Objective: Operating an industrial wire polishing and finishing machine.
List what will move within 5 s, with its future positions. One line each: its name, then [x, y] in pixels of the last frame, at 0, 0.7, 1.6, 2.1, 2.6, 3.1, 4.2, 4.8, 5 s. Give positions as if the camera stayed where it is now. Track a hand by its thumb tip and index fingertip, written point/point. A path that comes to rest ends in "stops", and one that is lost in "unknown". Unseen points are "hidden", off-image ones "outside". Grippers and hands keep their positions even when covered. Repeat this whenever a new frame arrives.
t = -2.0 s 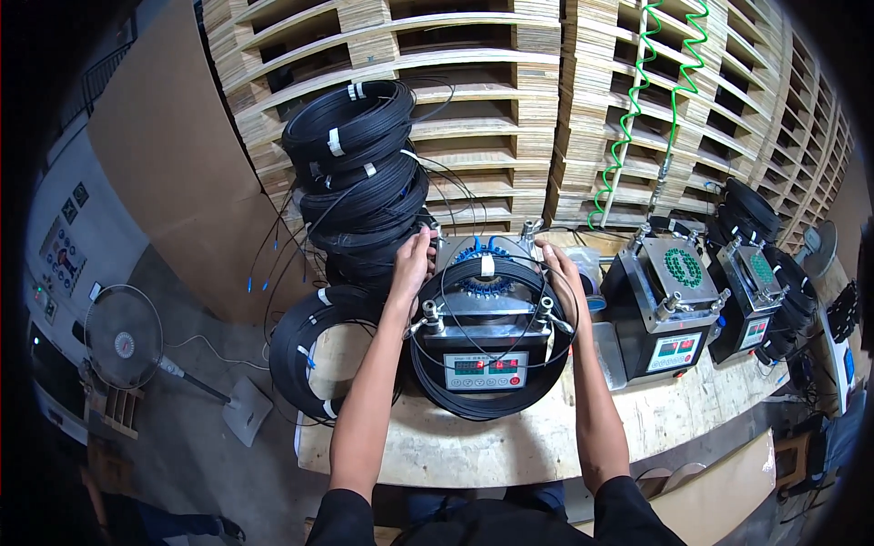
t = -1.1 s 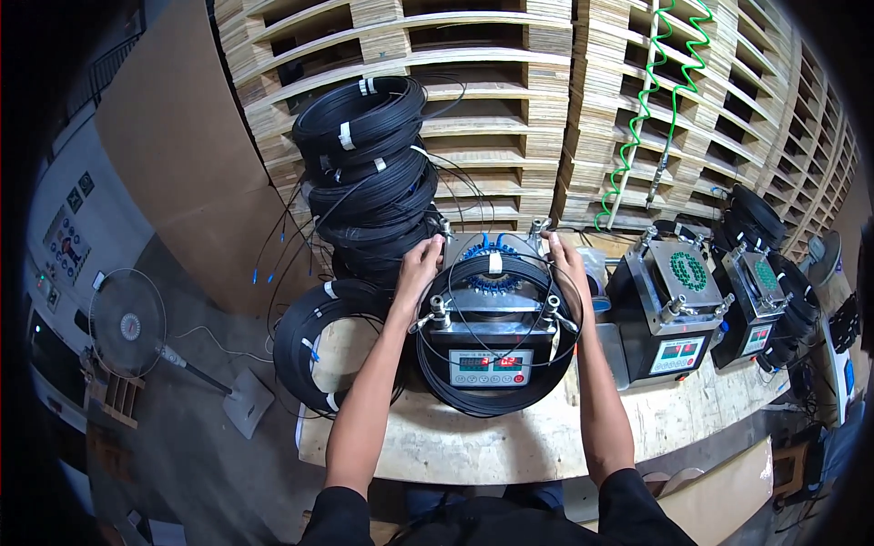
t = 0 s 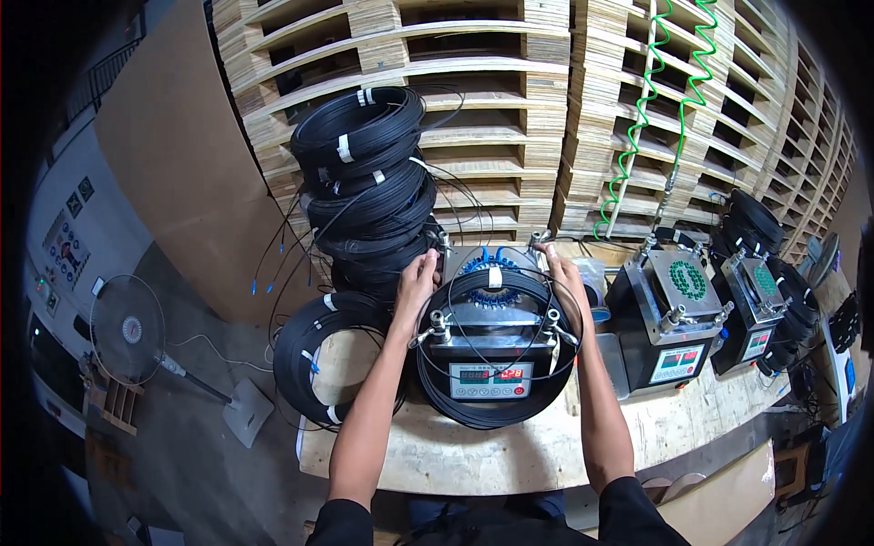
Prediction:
right hand: [551, 247]/[537, 249] [549, 247]/[537, 244] [555, 247]/[544, 241] [548, 250]/[537, 247] [547, 250]/[539, 248] [549, 249]/[539, 244] [549, 228]/[542, 227] [519, 224]/[511, 235] [535, 212]/[518, 236]

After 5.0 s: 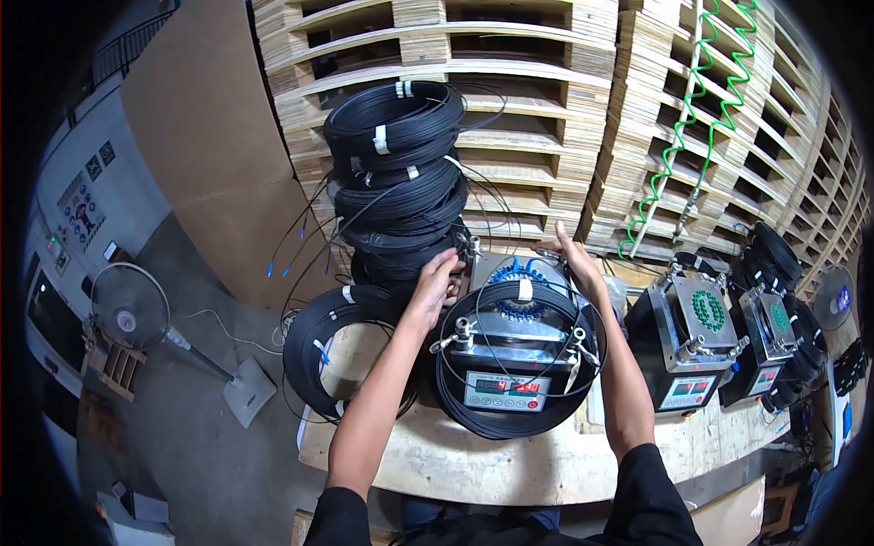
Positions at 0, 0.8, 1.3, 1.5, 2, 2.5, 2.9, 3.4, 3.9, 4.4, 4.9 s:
left hand: [454, 257]/[459, 252] [472, 221]/[482, 236] [431, 330]/[434, 322] [432, 345]/[430, 339] [456, 349]/[431, 341] [475, 343]/[464, 349] [480, 334]/[472, 339] [483, 364]/[456, 356] [493, 367]/[471, 340] [484, 371]/[468, 349] [466, 364]/[470, 354]
right hand: [561, 225]/[540, 247] [587, 289]/[581, 279] [600, 335]/[592, 323] [594, 352]/[592, 333] [571, 353]/[590, 333] [586, 344]/[587, 351] [582, 351]/[593, 347] [581, 353]/[585, 370] [577, 355]/[583, 357] [525, 365]/[529, 343] [532, 370]/[533, 366]

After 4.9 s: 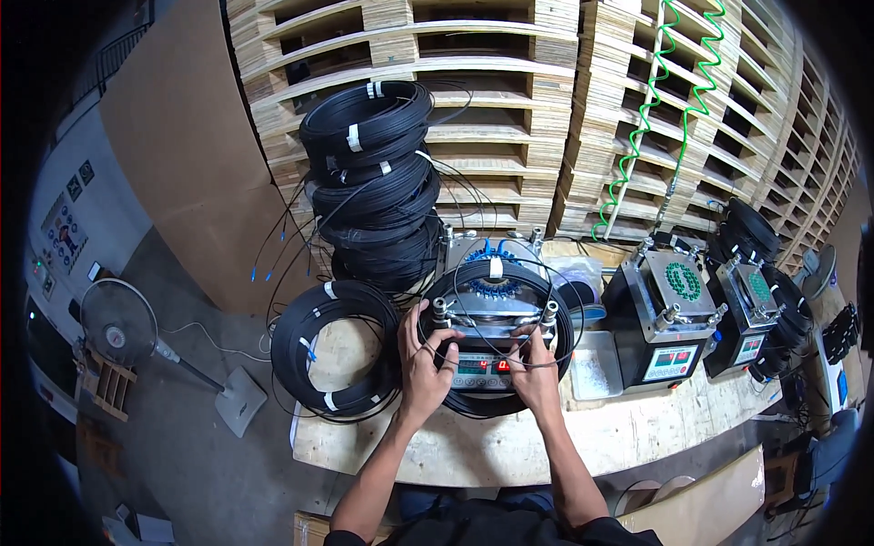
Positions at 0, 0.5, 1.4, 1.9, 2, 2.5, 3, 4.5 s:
left hand: [452, 345]/[454, 335] [467, 245]/[464, 236] [486, 250]/[479, 240] [484, 250]/[483, 241] [484, 248]/[485, 241] [485, 245]/[481, 240] [487, 247]/[481, 239] [485, 235]/[474, 238]
right hand: [516, 349]/[518, 345] [542, 238]/[543, 233] [500, 253]/[494, 248] [499, 250]/[499, 245] [498, 249]/[505, 246] [501, 243]/[507, 240] stops

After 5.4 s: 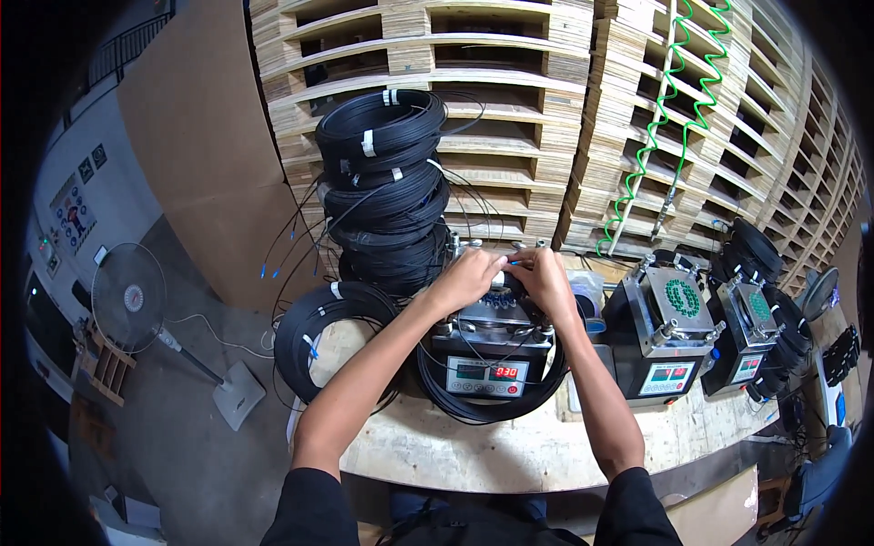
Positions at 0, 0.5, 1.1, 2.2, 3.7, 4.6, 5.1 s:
coil of black cable with blue connectors: [490, 345] [494, 351] [495, 358] [469, 471] stops
square metal fixture plate with blue ring: [498, 289] [498, 289] [498, 289] [498, 289] [498, 289] [503, 274] [498, 247]
left hand: [503, 262]/[499, 264] [487, 283]/[494, 267] [489, 291]/[488, 262] [469, 421]/[469, 408] [463, 410]/[458, 406] [483, 322]/[476, 298] [468, 281]/[461, 278]
right hand: [510, 266]/[511, 258] [520, 299]/[518, 263] [522, 294]/[517, 267] [486, 423]/[492, 409] [493, 426]/[492, 417] [538, 248]/[541, 257] [528, 212]/[526, 222]

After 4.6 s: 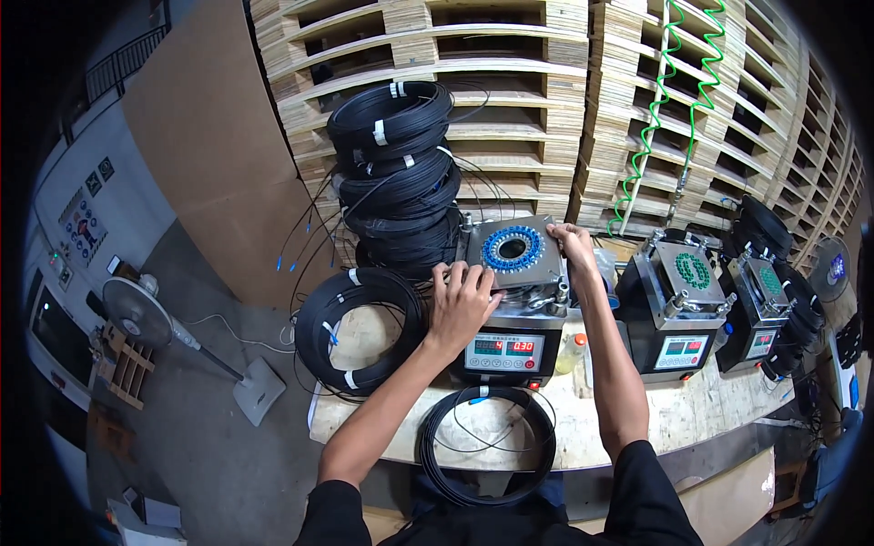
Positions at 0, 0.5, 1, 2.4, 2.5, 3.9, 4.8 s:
square metal fixture plate with blue ring: [512, 250] [506, 223] [473, 211] [447, 211] [447, 212] [463, 210] [462, 209]
metal air gun on green coiled hose: [676, 202] [676, 202] [676, 202] [672, 202] [671, 203] [538, 263] [550, 261]
left hand: [495, 298]/[487, 274] [479, 258]/[472, 255] [446, 237]/[436, 249] [432, 251]/[430, 255] [430, 253]/[428, 257] [447, 256]/[441, 259] [452, 249]/[446, 252]
right hand: [546, 225]/[549, 234] [534, 190]/[532, 200] [483, 169]/[507, 177] [670, 200]/[676, 195] [666, 201]/[672, 194] [532, 261]/[529, 248] [551, 261]/[549, 255]

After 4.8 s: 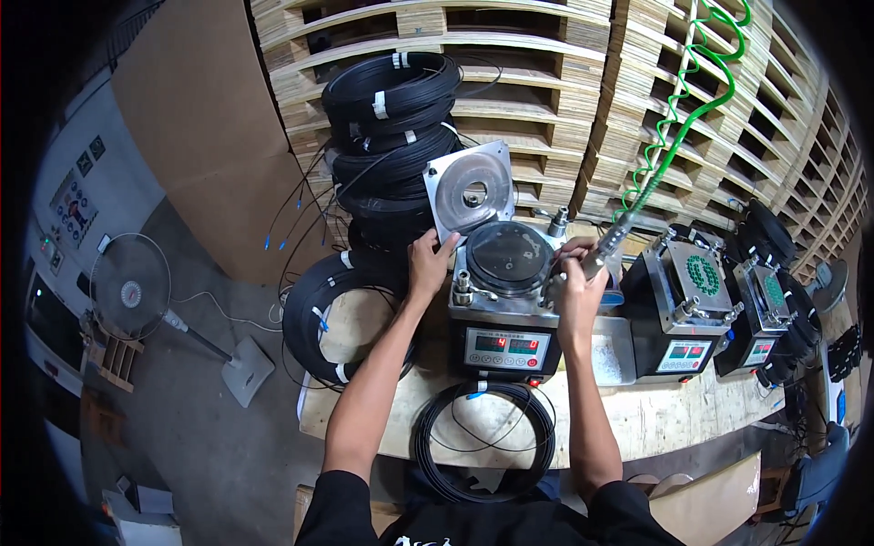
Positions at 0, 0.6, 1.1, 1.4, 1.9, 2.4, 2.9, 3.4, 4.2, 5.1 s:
metal air gun on green coiled hose: [580, 269] [522, 230] [549, 219] [585, 229] [656, 270] [647, 294] [641, 295] [560, 258] [613, 232] [606, 247]
dark round polishing pad: [509, 254] [509, 254] [509, 254] [509, 254] [509, 254] [519, 256] [517, 251] [493, 206] [489, 205] [498, 207]
left hand: [458, 234]/[451, 237] [458, 234]/[454, 241] [458, 235]/[452, 236] [460, 235]/[455, 240] [517, 260]/[506, 241] [524, 282]/[538, 273] [505, 262]/[530, 249] [478, 220]/[480, 200] [475, 221]/[477, 201] [479, 224]/[484, 202]
right hand: [569, 259]/[568, 253] [513, 215]/[510, 214] [543, 209]/[540, 208] [573, 224]/[569, 226] [645, 259]/[641, 254] [626, 289]/[620, 281] [613, 285]/[606, 278] [541, 248]/[533, 249] [596, 223]/[589, 227] [583, 237]/[577, 232]

